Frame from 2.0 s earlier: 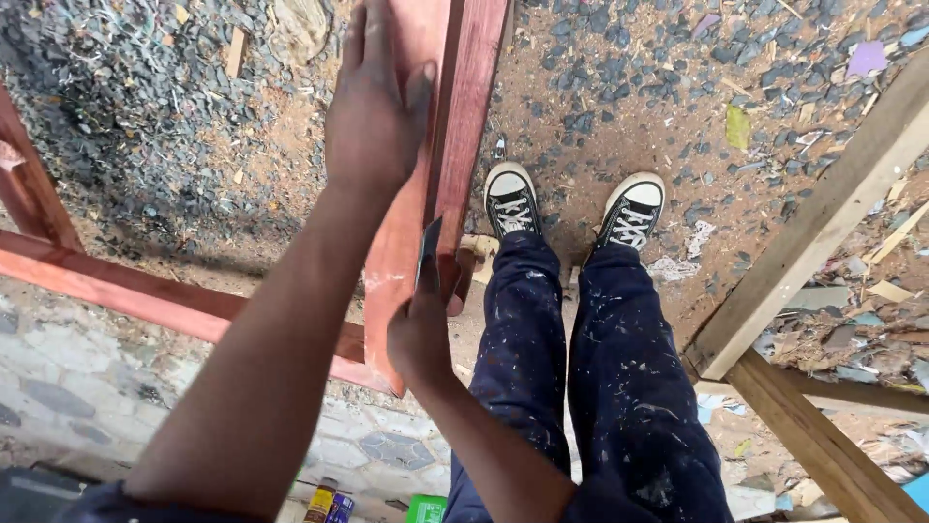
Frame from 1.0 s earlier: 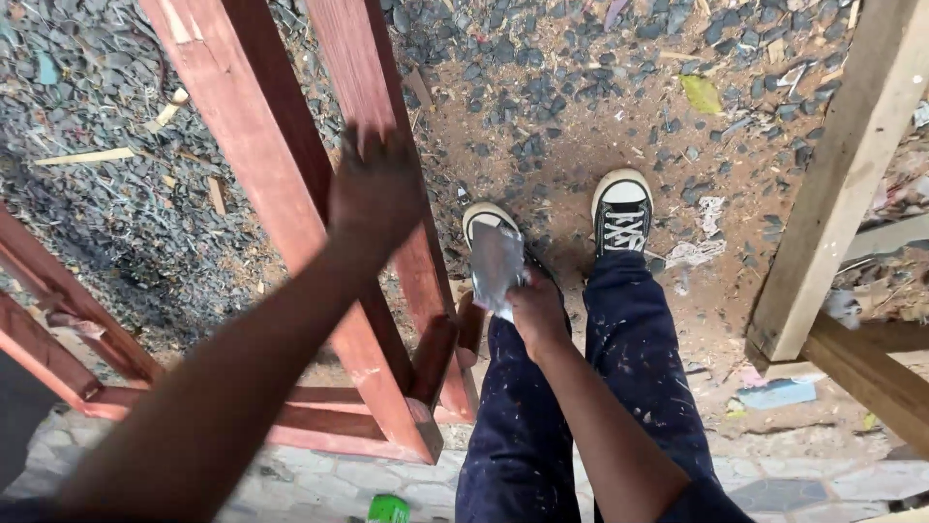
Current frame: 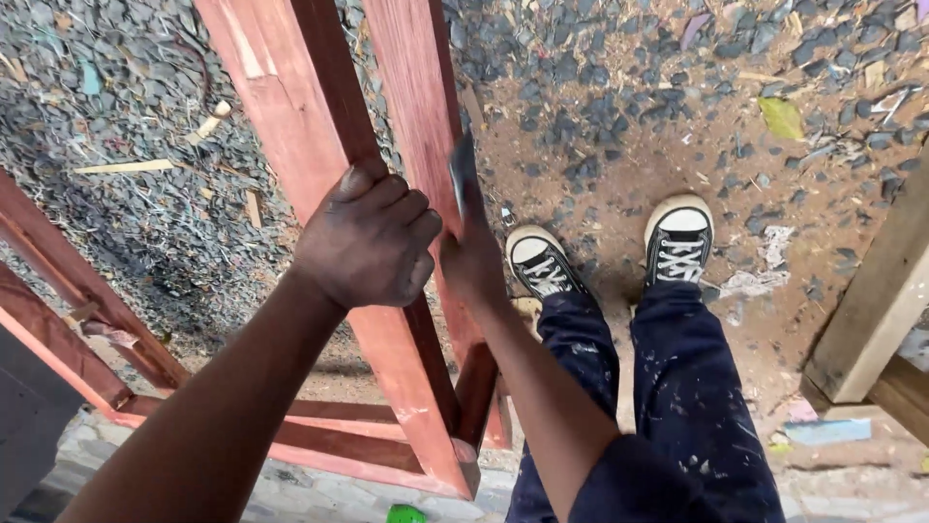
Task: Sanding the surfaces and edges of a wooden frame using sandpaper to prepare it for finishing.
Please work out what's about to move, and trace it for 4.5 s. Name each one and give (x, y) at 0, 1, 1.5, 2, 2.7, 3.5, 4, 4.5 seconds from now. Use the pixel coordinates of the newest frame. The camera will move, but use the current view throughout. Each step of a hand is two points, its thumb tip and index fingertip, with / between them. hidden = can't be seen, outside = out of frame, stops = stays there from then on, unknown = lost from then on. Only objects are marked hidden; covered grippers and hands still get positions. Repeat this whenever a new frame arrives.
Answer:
grey sandpaper sheet: (463, 174) (443, 129) (440, 94) (472, 97) (458, 175) outside (438, 38) (456, 193)
left hand: (423, 244)/(408, 249) (397, 231)/(398, 237) (397, 222)/(397, 232) (404, 221)/(405, 228) outside outside outside outside
right hand: (449, 228)/(474, 188) (420, 180)/(448, 111) (406, 169)/(429, 98) (466, 95)/(483, 83) (446, 193)/(444, 181) outside (404, 69)/(435, 34) (447, 198)/(444, 179)

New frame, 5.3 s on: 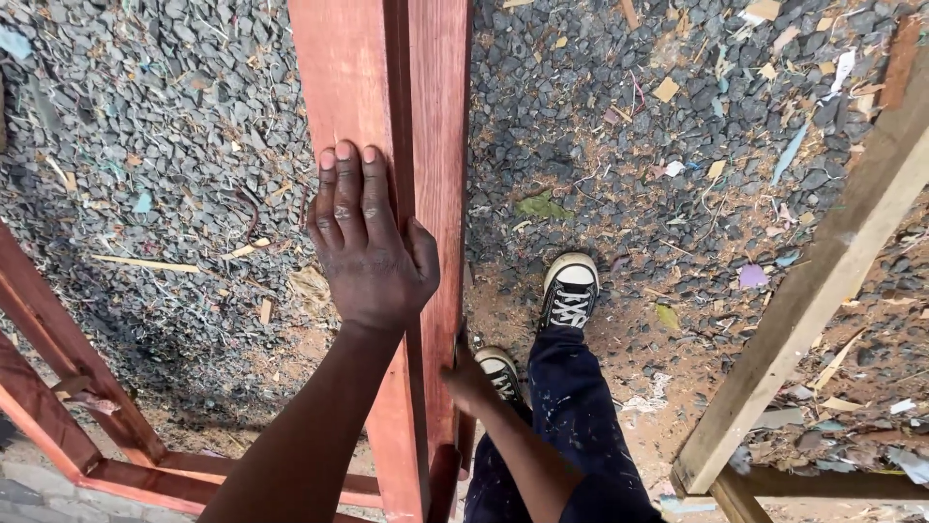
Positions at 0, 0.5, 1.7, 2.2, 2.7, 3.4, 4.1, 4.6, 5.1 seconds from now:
grey sandpaper sheet: (462, 334) (463, 219) (497, 182) (392, 292) (371, 69) (372, 248) (382, 253) (385, 254) (383, 53)
left hand: (406, 216)/(367, 154) (409, 213)/(370, 149) (398, 223)/(367, 147) (322, 56)/(267, 44) outside/(304, 42) outside/(304, 27) outside/(286, 12) outside outside
right hand: (438, 359)/(455, 319) (432, 242)/(467, 189) (531, 173)/(527, 156) (349, 316)/(407, 262) (308, 120)/(379, 61) (338, 218)/(406, 184) (347, 215)/(396, 162) (347, 245)/(415, 207) (308, 67)/(401, 33)

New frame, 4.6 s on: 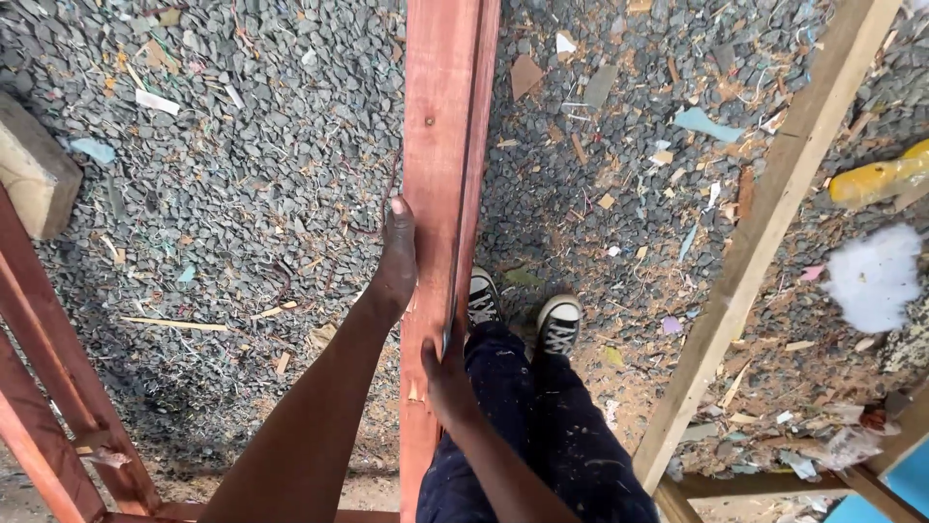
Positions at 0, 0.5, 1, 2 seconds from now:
grey sandpaper sheet: (447, 337) (459, 228) (480, 50) (519, 230)
left hand: (409, 167)/(403, 185) (401, 203)/(439, 200) (413, 185)/(420, 175) (466, 253)/(398, 200)
right hand: (427, 334)/(462, 304) (421, 241)/(464, 212) (439, 119)/(483, 48) (533, 227)/(532, 215)

